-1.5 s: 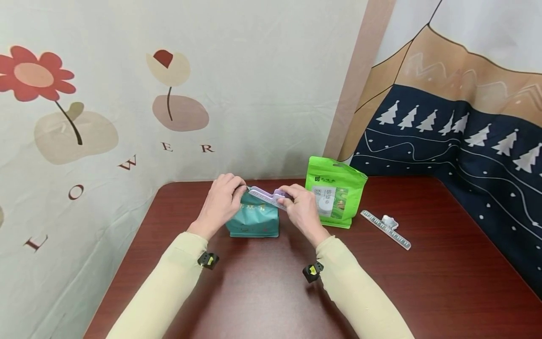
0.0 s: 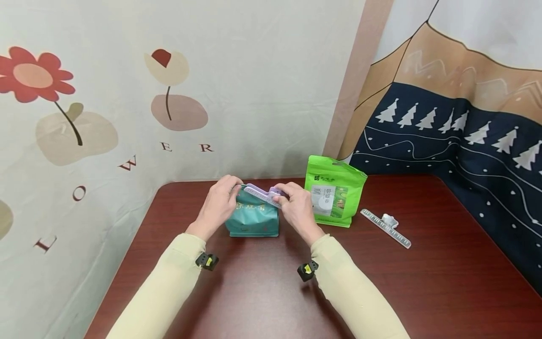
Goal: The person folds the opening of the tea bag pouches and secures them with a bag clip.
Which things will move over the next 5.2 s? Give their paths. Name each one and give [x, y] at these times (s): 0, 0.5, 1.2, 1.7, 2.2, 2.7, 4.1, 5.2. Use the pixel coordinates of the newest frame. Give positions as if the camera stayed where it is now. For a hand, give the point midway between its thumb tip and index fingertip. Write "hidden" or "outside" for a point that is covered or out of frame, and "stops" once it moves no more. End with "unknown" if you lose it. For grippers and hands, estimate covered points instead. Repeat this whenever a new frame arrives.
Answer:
left hand: [234, 187] [233, 187] [231, 188] [231, 189] [230, 188] [231, 187] [228, 186] [256, 183]
right hand: [265, 193] [263, 192] [263, 191] [261, 190] [260, 190] [258, 189] [257, 188] [287, 195]

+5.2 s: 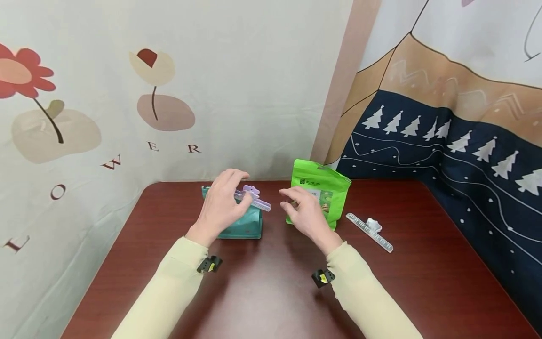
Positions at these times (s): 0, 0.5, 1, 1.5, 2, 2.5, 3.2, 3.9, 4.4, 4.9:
left hand: [241, 186] [253, 190] [263, 189] [276, 188] [285, 186] [296, 183] [310, 176] [314, 172] [317, 170] [323, 172]
right hand: [272, 198] [278, 199] [293, 201] [309, 198] [322, 194] [337, 189] [345, 184] [342, 184] stops

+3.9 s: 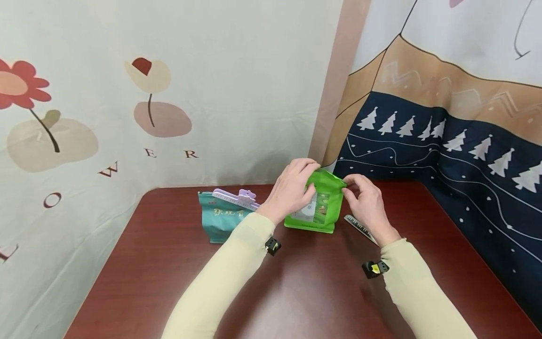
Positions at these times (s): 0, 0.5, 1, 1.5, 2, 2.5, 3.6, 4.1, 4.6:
left hand: [309, 174] [312, 172] [318, 174] [324, 182] [321, 178] [320, 180] [319, 183] [320, 182] [312, 177]
right hand: [338, 186] [336, 184] [336, 184] [334, 188] [332, 191] [328, 190] [324, 186] [326, 185] [328, 185]

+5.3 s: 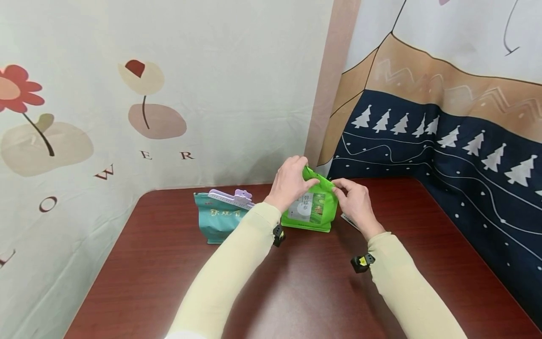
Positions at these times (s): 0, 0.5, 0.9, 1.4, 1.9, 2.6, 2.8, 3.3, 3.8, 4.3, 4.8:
piano-key patterned bag clip: [351, 222] [351, 222] [351, 222] [351, 222] [351, 222] [351, 222] [355, 223] [362, 224] [361, 221] [359, 219] [356, 211]
right hand: [326, 186] [328, 189] [333, 192] [344, 201] [354, 208] [363, 216] [365, 221] [365, 226] [363, 228] [360, 228] [361, 216]

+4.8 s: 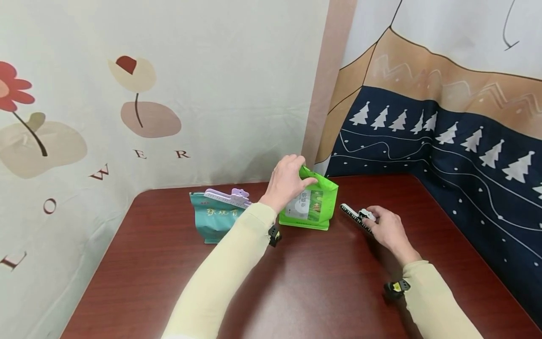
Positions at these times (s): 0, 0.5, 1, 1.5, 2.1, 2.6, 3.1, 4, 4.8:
piano-key patterned bag clip: [362, 219] [362, 209] [363, 201] [363, 196] [359, 194] [357, 193] [357, 191] [354, 190] [347, 191]
right hand: [360, 215] [361, 206] [363, 199] [362, 191] [358, 190] [357, 189] [357, 188] [353, 186] [345, 186]

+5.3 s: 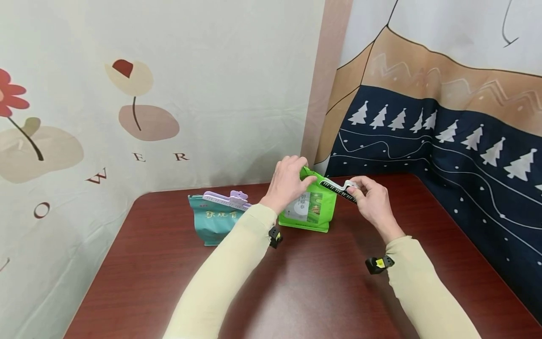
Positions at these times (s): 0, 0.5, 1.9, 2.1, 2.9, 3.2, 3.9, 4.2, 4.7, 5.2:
piano-key patterned bag clip: [344, 190] [342, 189] [332, 183] [332, 183] [329, 181] [328, 180] [325, 178] stops
left hand: [305, 176] [305, 176] [301, 174] [300, 173] [299, 168] [297, 166] stops
right hand: [343, 187] [343, 187] [333, 182] [332, 181] [329, 178] [329, 178] [325, 175] [324, 175] stops

